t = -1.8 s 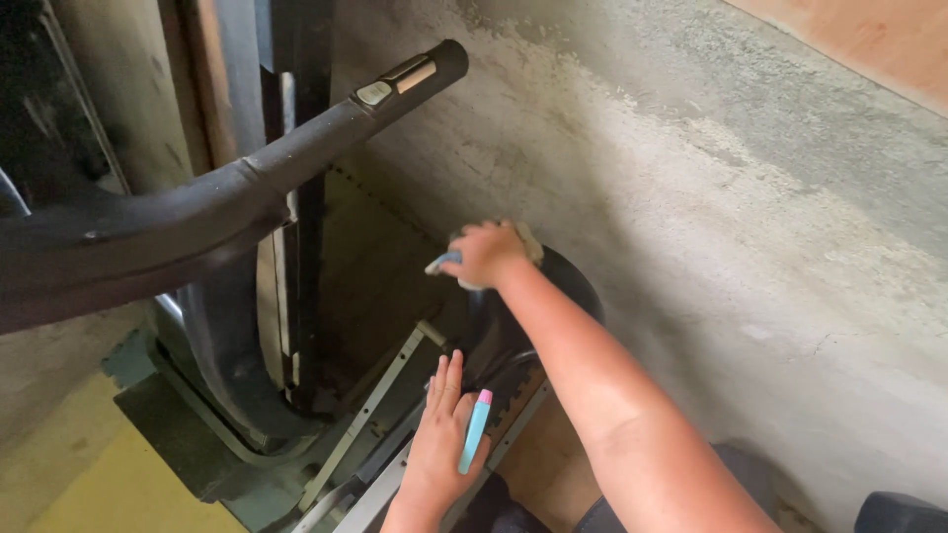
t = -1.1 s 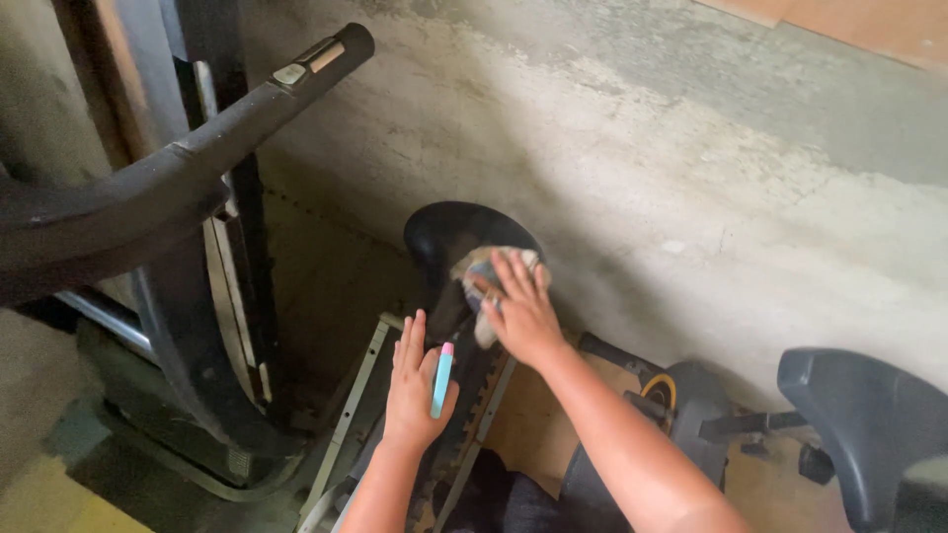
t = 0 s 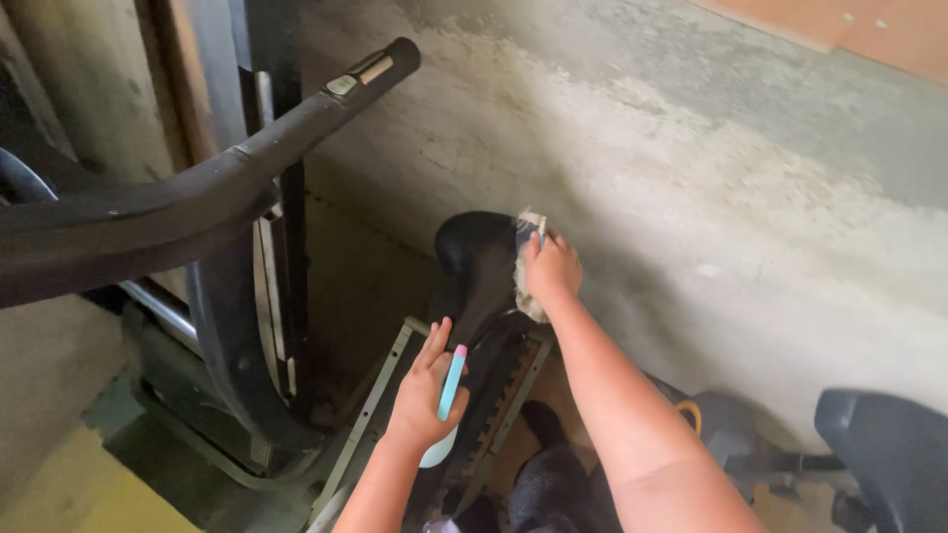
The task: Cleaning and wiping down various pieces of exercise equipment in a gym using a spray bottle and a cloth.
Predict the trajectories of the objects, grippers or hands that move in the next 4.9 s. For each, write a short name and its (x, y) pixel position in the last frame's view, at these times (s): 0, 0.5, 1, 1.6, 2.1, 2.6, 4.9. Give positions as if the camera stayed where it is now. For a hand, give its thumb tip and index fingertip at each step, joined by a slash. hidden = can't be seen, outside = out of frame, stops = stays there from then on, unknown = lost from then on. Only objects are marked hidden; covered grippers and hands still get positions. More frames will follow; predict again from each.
spray bottle with blue and pink nozzle: (444, 409) (512, 396) (538, 380) (551, 363) (544, 364) (538, 389) (501, 461)
beige and blue cleaning cloth: (530, 264) (512, 229) (534, 283) (497, 251) (542, 229) (518, 327) (535, 325)
left hand: (456, 390)/(458, 373) (509, 375)/(510, 360) (532, 363)/(526, 349) (538, 344)/(529, 333) (535, 353)/(524, 334) (534, 373)/(505, 360) (516, 455)/(512, 438)
right hand: (531, 236)/(540, 229) (497, 218)/(499, 209) (516, 294)/(501, 282) (471, 275)/(457, 258) (533, 214)/(511, 194) (536, 341)/(503, 341) (526, 342)/(525, 322)

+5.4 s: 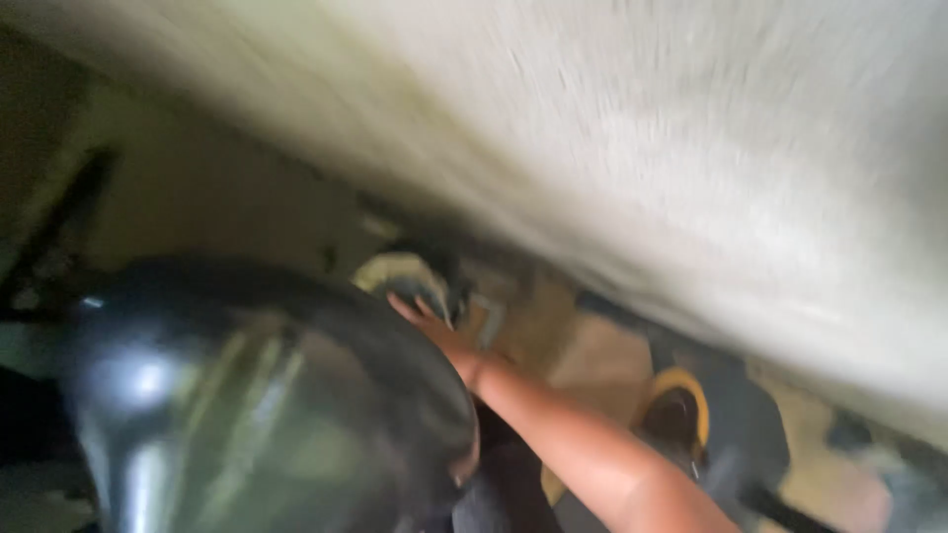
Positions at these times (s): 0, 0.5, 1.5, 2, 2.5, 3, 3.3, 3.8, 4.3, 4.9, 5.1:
spray bottle with blue and pink nozzle: (413, 521) (443, 446) (434, 423) outside outside outside outside outside outside outside outside
beige and blue cleaning cloth: (406, 284) (436, 226) (421, 318) (410, 384) (528, 286) (313, 449) (315, 430) (358, 230) (195, 169) (138, 439) (222, 241)
right hand: (387, 349)/(374, 307) (400, 268)/(392, 252) (422, 341)/(424, 331) (419, 371)/(408, 367) (520, 370)/(532, 269) (442, 511)/(291, 514) (378, 507)/(265, 474) (383, 283)/(327, 207) (218, 193)/(187, 144) (296, 456)/(174, 497) (378, 322)/(275, 331)

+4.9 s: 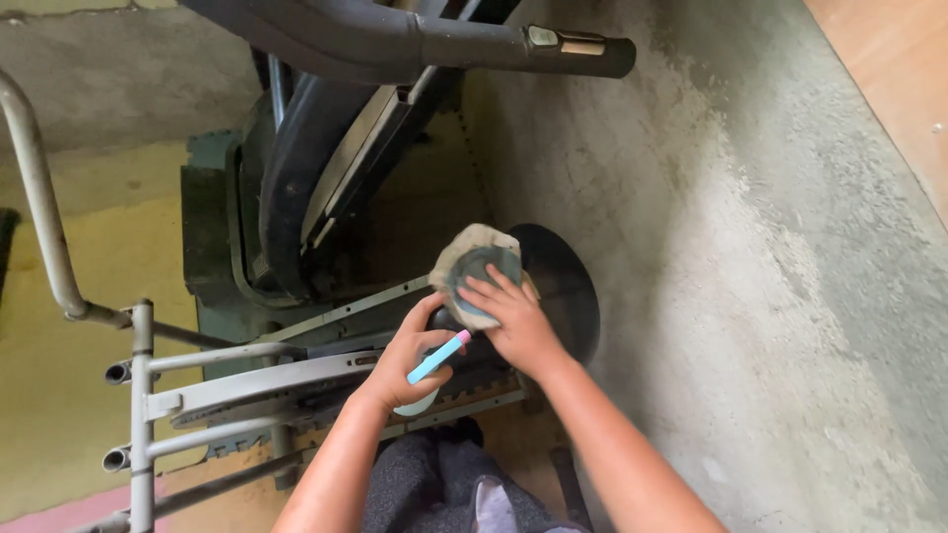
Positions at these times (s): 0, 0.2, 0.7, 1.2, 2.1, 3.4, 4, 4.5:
spray bottle with blue and pink nozzle: (425, 376) (414, 371) (416, 379) (388, 406) (389, 454) (354, 448) (381, 430) (374, 427)
beige and blue cleaning cloth: (480, 272) (546, 269) (498, 361) (492, 422) (453, 452) hidden hidden (462, 393)
left hand: (441, 373)/(458, 351) (431, 368)/(448, 351) (424, 382)/(449, 355) (398, 409)/(414, 374) (417, 446)/(414, 420) (372, 447)/(392, 420) (402, 435)/(426, 419) (390, 428)/(413, 416)
right hand: (484, 321)/(465, 290) (536, 328)/(522, 295) (486, 384)/(487, 357) (511, 417)/(497, 406) (474, 462)/(462, 446) (476, 388)/(466, 370) (472, 389)/(467, 360) (468, 381)/(478, 369)

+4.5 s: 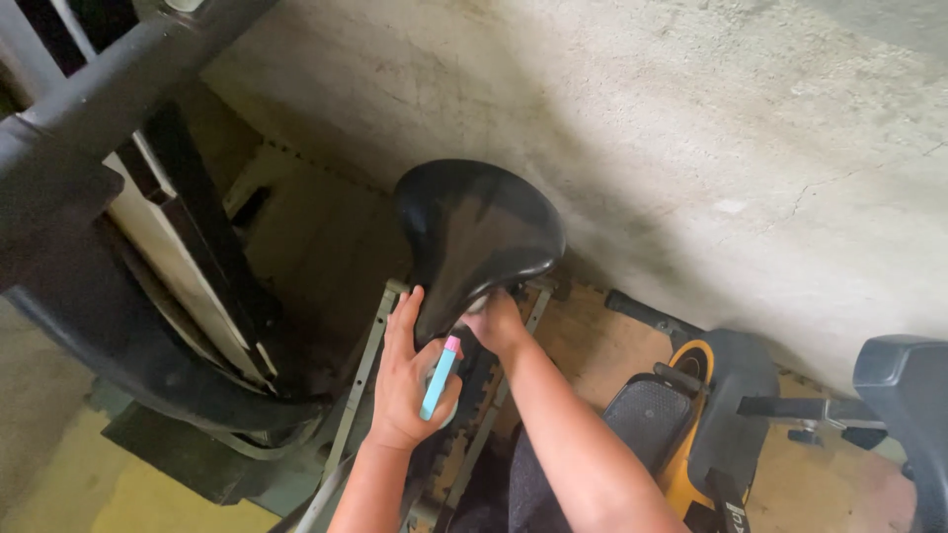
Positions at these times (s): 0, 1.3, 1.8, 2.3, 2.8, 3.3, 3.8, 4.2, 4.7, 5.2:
spray bottle with blue and pink nozzle: (437, 389) (453, 429) (478, 427) (482, 409) (471, 365) (470, 364) (464, 366) (469, 362) (463, 368) (456, 402)
beige and blue cleaning cloth: (477, 305) (471, 263) (475, 338) (499, 329) (493, 320) (489, 311) (500, 320) (497, 313) (492, 303) (543, 336)
left hand: (448, 376)/(452, 349) (459, 418)/(452, 394) (484, 418)/(480, 390) (494, 392)/(485, 361) (484, 354)/(476, 329) (484, 355)/(472, 331) (476, 356)/(470, 334) (481, 356)/(474, 329) (476, 356)/(468, 334) (474, 374)/(473, 352)
right hand: (470, 293)/(467, 278) (505, 267)/(496, 250) (495, 331)/(492, 323) (512, 313)/(491, 311) (501, 284)/(495, 271) (490, 294)/(482, 285) (507, 326)/(491, 319) (502, 274)/(496, 268) (476, 306)/(472, 296) (569, 324)/(549, 322)

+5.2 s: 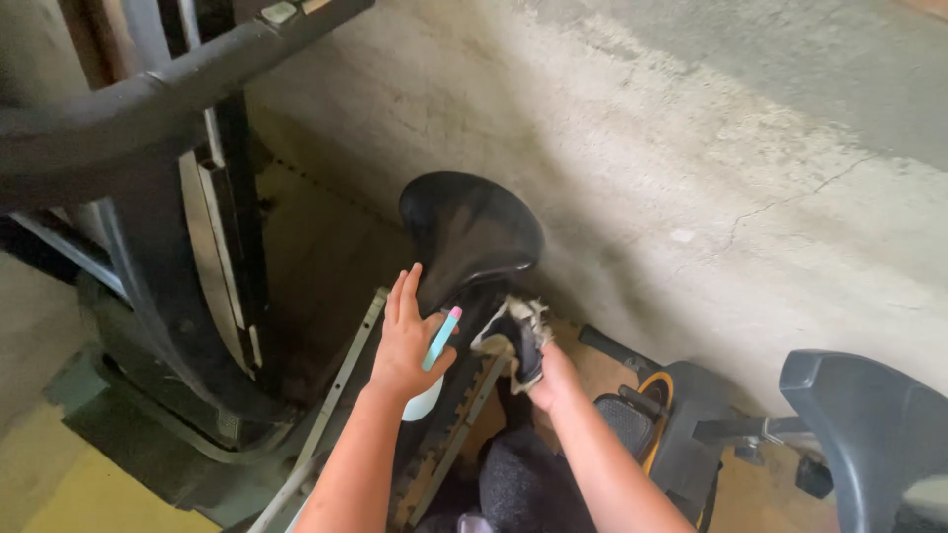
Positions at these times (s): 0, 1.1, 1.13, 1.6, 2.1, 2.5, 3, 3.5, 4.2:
spray bottle with blue and pink nozzle: (430, 370) (484, 340) (488, 339) (500, 342) (432, 388) (351, 361) (315, 205) (322, 197) (314, 199)
beige and blue cleaning cloth: (515, 338) (464, 200) (462, 200) (467, 228) (475, 316) (335, 125) (258, 128) (262, 92) (302, 17)
left hand: (448, 346)/(450, 326) (493, 337)/(488, 317) (495, 336)/(490, 315) (507, 338)/(504, 311) (445, 373)/(437, 351) (355, 331)/(325, 293) (300, 174)/(214, 122) (306, 159)/(162, 91) (291, 165)/(170, 102)
right hand: (540, 328)/(522, 326) (440, 214)/(437, 194) (438, 213)/(436, 197) (434, 257)/(457, 263) (482, 266)/(454, 286) (371, 76)/(309, 99) (172, 127)/(197, 134) (267, 127)/(218, 82) (344, 36)/(286, 0)

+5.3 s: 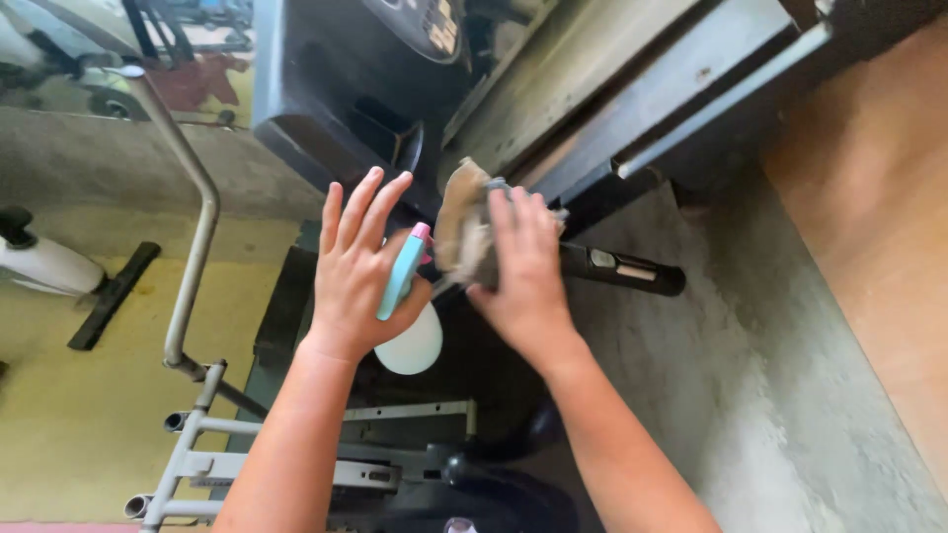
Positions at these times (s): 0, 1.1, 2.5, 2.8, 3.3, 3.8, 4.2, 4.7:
spray bottle with blue and pink nozzle: (407, 305) (312, 243) (321, 275) (325, 272) (317, 269) (315, 250) (318, 245) (312, 266)
beige and blue cleaning cloth: (481, 225) (439, 185) (413, 178) (390, 134) (382, 136) (349, 105) (322, 59) (387, 42)
left hand: (422, 280)/(422, 240) (336, 215)/(337, 159) (353, 220)/(354, 176) (348, 226)/(341, 169) (339, 225)/(347, 188) (328, 211)/(322, 167) (331, 210)/(321, 165) (338, 216)/(337, 183)
right hand: (478, 285)/(501, 197) (429, 197)/(445, 149) (431, 187)/(413, 166) (398, 146)/(384, 119) (380, 122)/(392, 139) (349, 142)/(347, 91) (304, 77)/(288, 58) (373, 52)/(400, 18)

